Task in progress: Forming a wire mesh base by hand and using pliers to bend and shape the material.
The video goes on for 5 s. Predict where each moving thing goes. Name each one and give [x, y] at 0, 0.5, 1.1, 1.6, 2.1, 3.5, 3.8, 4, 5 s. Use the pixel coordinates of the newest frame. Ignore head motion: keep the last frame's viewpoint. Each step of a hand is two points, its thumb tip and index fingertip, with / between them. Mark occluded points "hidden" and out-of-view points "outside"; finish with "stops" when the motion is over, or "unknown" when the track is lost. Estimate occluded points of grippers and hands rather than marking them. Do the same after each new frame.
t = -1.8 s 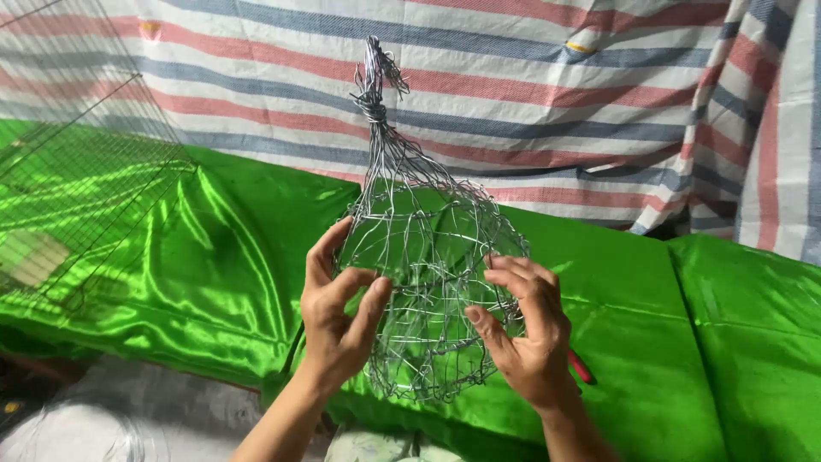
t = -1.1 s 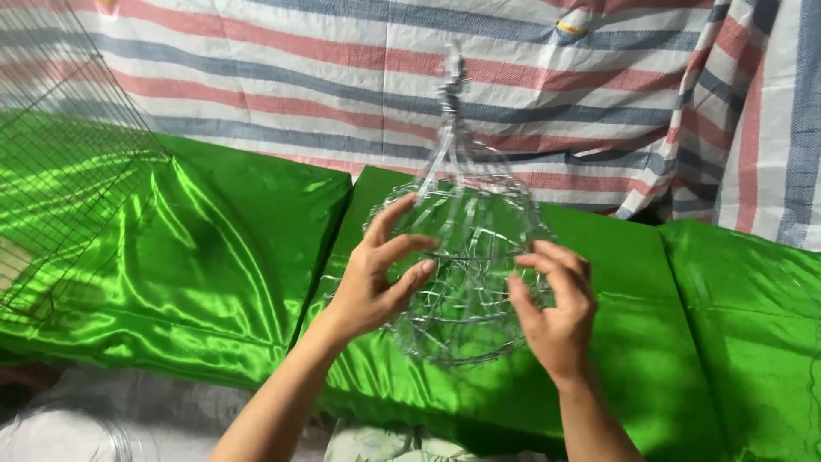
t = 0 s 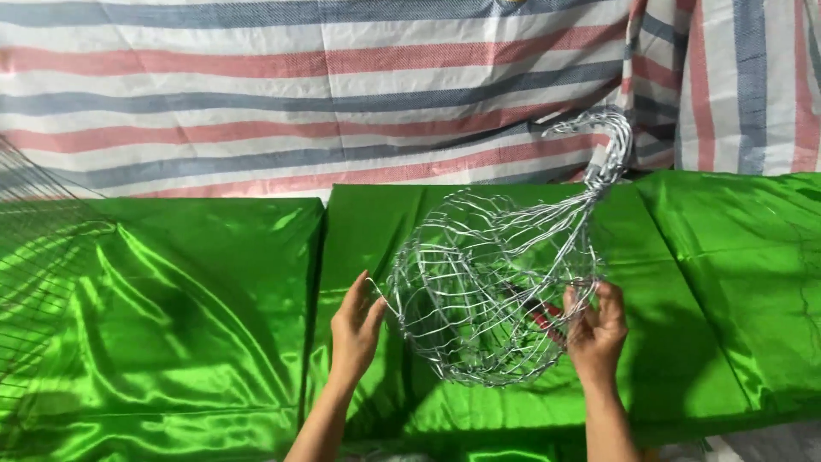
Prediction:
silver wire mesh cage with hook: [498, 273] [514, 269] [505, 260] [483, 280] [457, 268] [435, 267] [416, 257] [425, 256] [444, 248]
left hand: [384, 306]/[365, 275] [405, 305]/[401, 265] [378, 289]/[369, 262] [329, 286]/[341, 278] [334, 292]/[351, 284] [393, 330]/[326, 295] [398, 320]/[339, 298] [409, 317]/[354, 294] [420, 315]/[365, 287]
right hand: [569, 302]/[587, 287] [600, 267]/[609, 249] [631, 185]/[591, 167] [656, 170]/[564, 148] [557, 215]/[515, 164] [509, 213]/[490, 207] [485, 202]/[466, 185] [512, 226]/[512, 200] [492, 267]/[507, 244]

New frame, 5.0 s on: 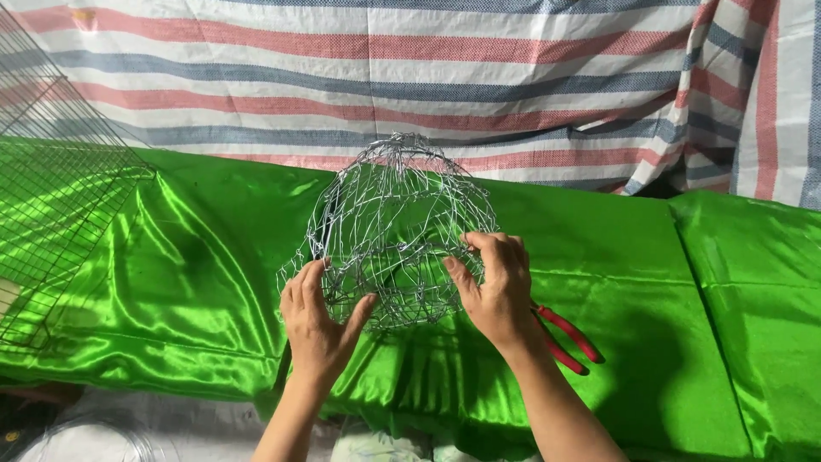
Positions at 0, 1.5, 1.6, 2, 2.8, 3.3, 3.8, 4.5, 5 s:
right hand: [446, 259]/[465, 238] [430, 258]/[429, 271] [418, 265]/[428, 266] [423, 276]/[438, 251] [386, 282]/[428, 243] [395, 277]/[428, 238] [394, 279]/[428, 237] [409, 300]/[452, 263] [403, 289]/[437, 265]

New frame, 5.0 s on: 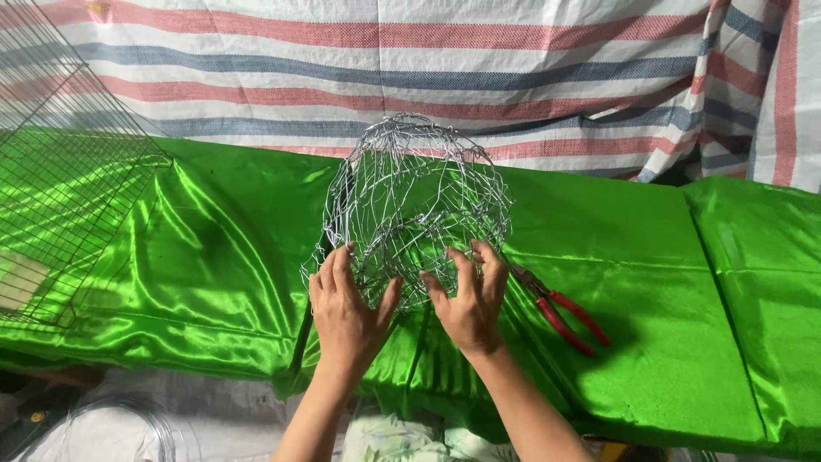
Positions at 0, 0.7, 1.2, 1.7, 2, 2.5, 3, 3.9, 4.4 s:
silver wire mesh cage with hook: [416, 213] [422, 212] [377, 216] [385, 192] [418, 218] [414, 193] [382, 197] [357, 199] [359, 193]
left hand: [398, 280]/[347, 242] [398, 297]/[320, 261] [354, 295]/[340, 279] [387, 278]/[360, 257] [420, 292]/[398, 277] [407, 291]/[381, 263] [403, 304]/[374, 264] [395, 298]/[368, 279] [399, 295]/[374, 275]
right hand: [416, 272]/[449, 249] [499, 270]/[511, 245] [435, 270]/[449, 228] [444, 267]/[442, 232] [451, 270]/[445, 239] [452, 287]/[465, 261] [445, 298]/[450, 272] [425, 299]/[454, 255] [431, 300]/[442, 260]

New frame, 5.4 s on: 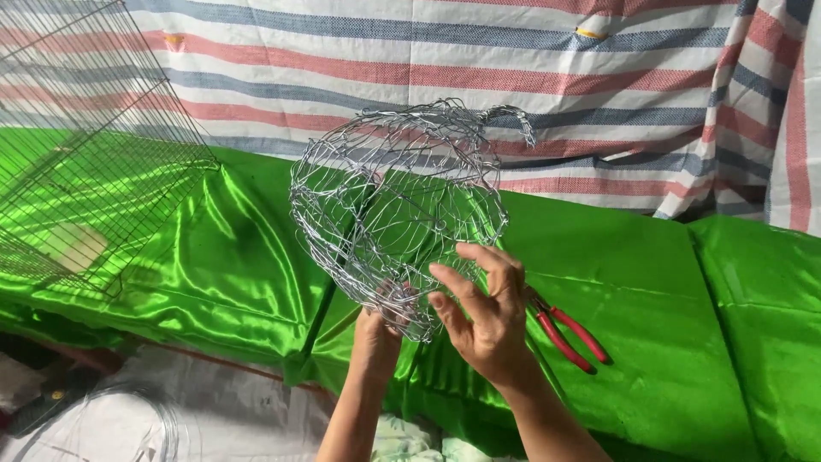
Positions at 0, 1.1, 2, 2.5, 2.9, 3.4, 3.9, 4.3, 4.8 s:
silver wire mesh cage with hook: [400, 212] [414, 233] [386, 215] [398, 223] [419, 230] [427, 235] [429, 228] [419, 225] [394, 245]
left hand: [390, 305]/[391, 282] [380, 310]/[388, 297] [391, 309]/[406, 292] [384, 314]/[376, 319] [397, 326]/[421, 320] [401, 325]/[421, 322] [407, 322]/[437, 315] [412, 320]/[435, 313] [400, 318]/[415, 296]
right hand: [432, 292]/[433, 267] [429, 299]/[441, 291] [434, 304]/[447, 271] [447, 280]/[459, 254] [432, 275]/[425, 255] [437, 273]/[428, 256] [486, 297]/[512, 272] [476, 301]/[502, 273] [492, 316]/[508, 269]

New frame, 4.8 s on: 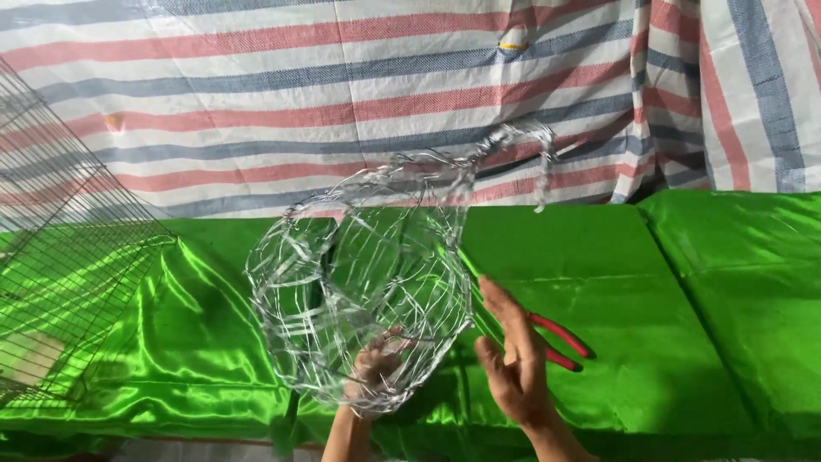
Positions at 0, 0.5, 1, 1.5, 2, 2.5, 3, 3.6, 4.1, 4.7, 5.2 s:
silver wire mesh cage with hook: [366, 282] [402, 310] [416, 337] [430, 301] [422, 320] [379, 331] [368, 335] [377, 340] [351, 323] [373, 324] [377, 319]
left hand: [388, 355]/[398, 328] [353, 353]/[330, 321] [341, 341]/[300, 326] [327, 358]/[323, 312] [312, 332]/[278, 291] [396, 351]/[374, 292] [384, 361]/[360, 300] [273, 369]/[257, 344] [423, 363]/[363, 288] [396, 307]/[350, 243] [399, 306]/[350, 244]
right hand: [477, 342]/[483, 290] [520, 305]/[485, 274] [499, 258]/[454, 253] [494, 228]/[474, 224] [487, 252]/[461, 236] [445, 266]/[419, 242] [423, 252]/[416, 234] [437, 241]/[428, 219] [394, 247]/[401, 243] [395, 269]/[389, 249] [396, 293]/[400, 282]

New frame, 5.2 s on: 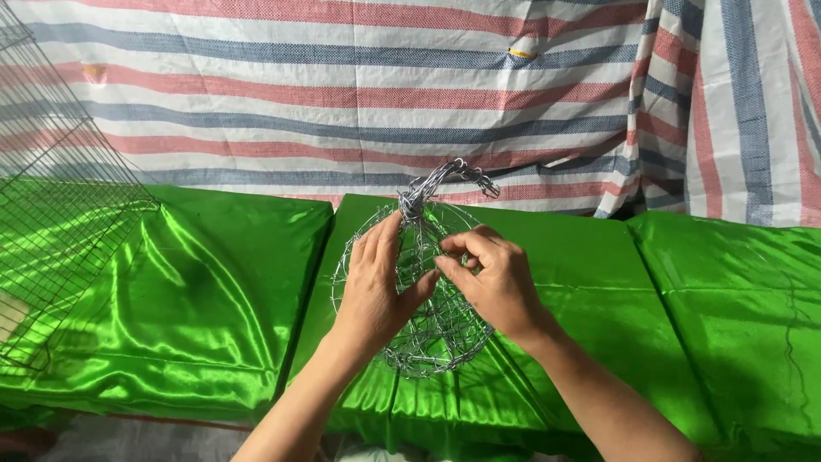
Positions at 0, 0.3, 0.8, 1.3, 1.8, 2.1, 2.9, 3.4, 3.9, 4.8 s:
right hand: [438, 259]/[443, 249] [441, 253]/[441, 237] [438, 254]/[433, 237] [437, 250]/[429, 238] [441, 237]/[432, 233] [438, 236]/[432, 230] [443, 254]/[445, 255] [443, 253]/[444, 256] [448, 239]/[442, 238] [446, 235]/[432, 238]

